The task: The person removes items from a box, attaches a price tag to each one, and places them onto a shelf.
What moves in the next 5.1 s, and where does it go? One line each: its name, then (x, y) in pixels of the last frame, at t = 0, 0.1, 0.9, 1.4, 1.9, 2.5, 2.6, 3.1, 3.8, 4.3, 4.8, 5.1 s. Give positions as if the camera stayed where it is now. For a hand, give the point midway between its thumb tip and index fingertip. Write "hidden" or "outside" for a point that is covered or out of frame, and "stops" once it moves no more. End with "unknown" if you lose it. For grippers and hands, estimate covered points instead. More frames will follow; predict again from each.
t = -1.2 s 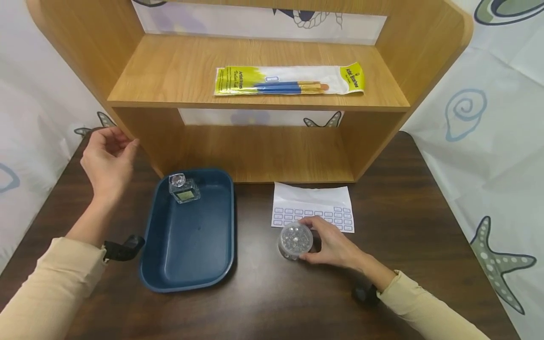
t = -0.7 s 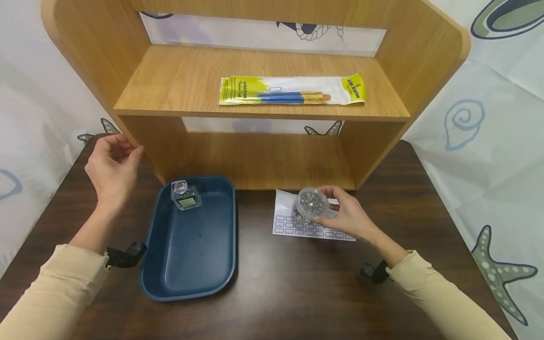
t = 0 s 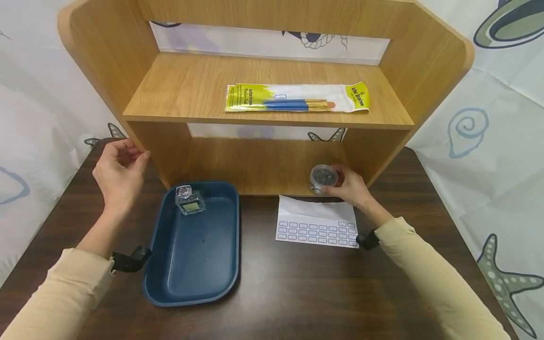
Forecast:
left hand: (137, 149) (137, 149) (136, 148) (136, 149) (135, 153) (151, 193) (152, 197) (156, 204) (157, 208) stops
right hand: (321, 179) (321, 179) (320, 175) (322, 174) (322, 178) (283, 190) (276, 192) (240, 196) (203, 192) (186, 189) (180, 191) (181, 193)

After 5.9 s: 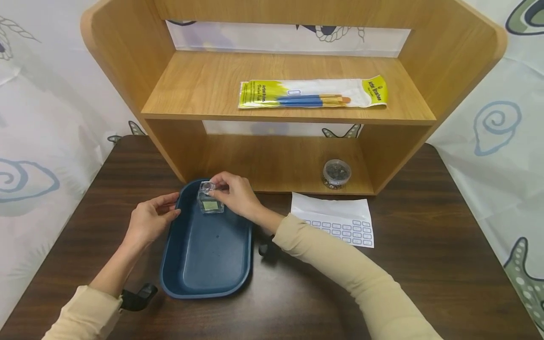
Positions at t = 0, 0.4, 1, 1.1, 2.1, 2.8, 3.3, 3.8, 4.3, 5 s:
small glass perfume bottle: (210, 199) (230, 192) (317, 230) (321, 238) (329, 247) stops
left hand: (173, 204) (174, 203) (175, 202) (175, 202) (175, 202) (174, 202) (175, 202) (175, 202) (175, 202) (184, 189)
right hand: (204, 188) (232, 181) (321, 223) (325, 229) (333, 243) (347, 229) (367, 207) (366, 211) (361, 213) (363, 215)

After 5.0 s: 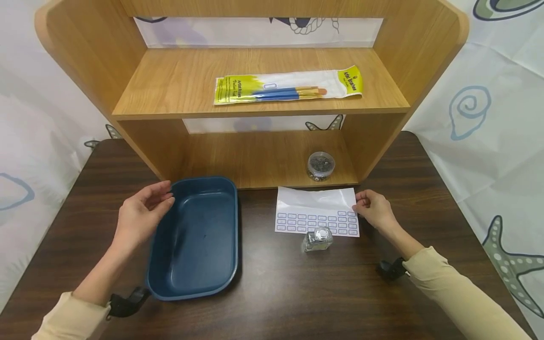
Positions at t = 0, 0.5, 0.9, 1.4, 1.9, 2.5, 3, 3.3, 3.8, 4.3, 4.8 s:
white sheet of price labels: (316, 212) (317, 210) (317, 209) (319, 208) (318, 206) (315, 199) (313, 196) (311, 196) (314, 189) (311, 174) (301, 170)
small blue-bordered price sticker: (342, 213) (343, 212) (343, 211) (344, 210) (344, 209) (341, 203) (340, 199) (339, 199) (340, 194) (335, 183) (324, 181)
left hand: (166, 191) (235, 193) (259, 195) (267, 199) (272, 201) (268, 193) (265, 190) (263, 188) (259, 182) (286, 199) (305, 190)
right hand: (348, 205) (348, 204) (349, 203) (349, 203) (349, 203) (347, 195) (347, 192) (347, 190) (348, 188) (346, 181) (335, 180)

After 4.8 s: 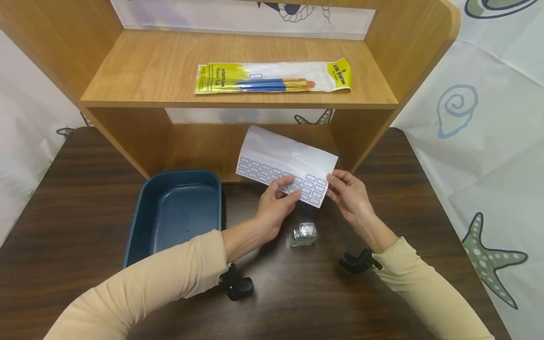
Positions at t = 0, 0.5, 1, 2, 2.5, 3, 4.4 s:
white sheet of price labels: (287, 166) (284, 166) (285, 168) (287, 179) (284, 177) (286, 181) (300, 190)
small blue-bordered price sticker: (311, 178) (307, 178) (304, 179) (300, 185) (301, 186) (300, 186) (293, 212)
left hand: (291, 186) (295, 182) (293, 181) (291, 184) (291, 182) (292, 186) (283, 209)
right hand: (323, 176) (320, 178) (317, 181) (311, 184) (313, 186) (309, 186) (330, 190)

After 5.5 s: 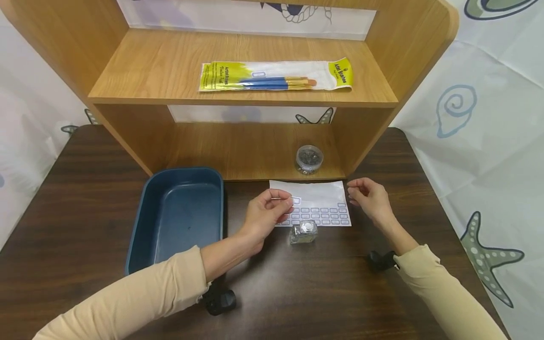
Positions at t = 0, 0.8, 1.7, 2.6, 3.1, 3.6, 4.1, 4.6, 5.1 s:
small blue-bordered price sticker: (296, 200) (307, 230) (305, 237) (305, 237) (305, 237) (305, 236) hidden hidden hidden
left hand: (285, 201) (295, 232) (293, 242) (293, 241) (292, 239) (291, 238) (288, 232) (291, 227) (292, 228)
right hand: (340, 189) (308, 233) (305, 239) (305, 238) (305, 236) (305, 236) (306, 236) (318, 223) (370, 155)

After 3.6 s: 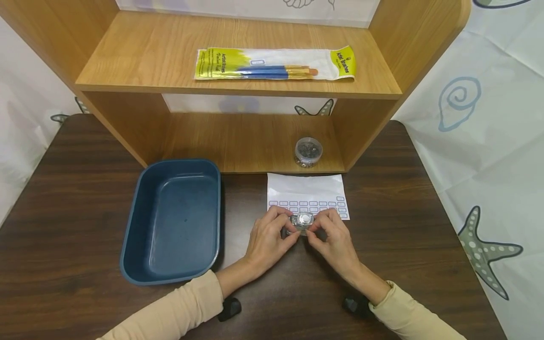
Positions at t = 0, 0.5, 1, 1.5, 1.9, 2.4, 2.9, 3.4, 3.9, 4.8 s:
small glass perfume bottle: (302, 223) (302, 224) (302, 223) (301, 223) (300, 224) (300, 224) (301, 225) (302, 228) (305, 226) (271, 188)
left hand: (289, 233) (286, 227) (290, 222) (290, 223) (291, 223) (290, 224) (290, 224) (292, 227) (292, 226) (258, 187)
right hand: (304, 231) (305, 231) (317, 218) (372, 149) (381, 122) (375, 121) stops

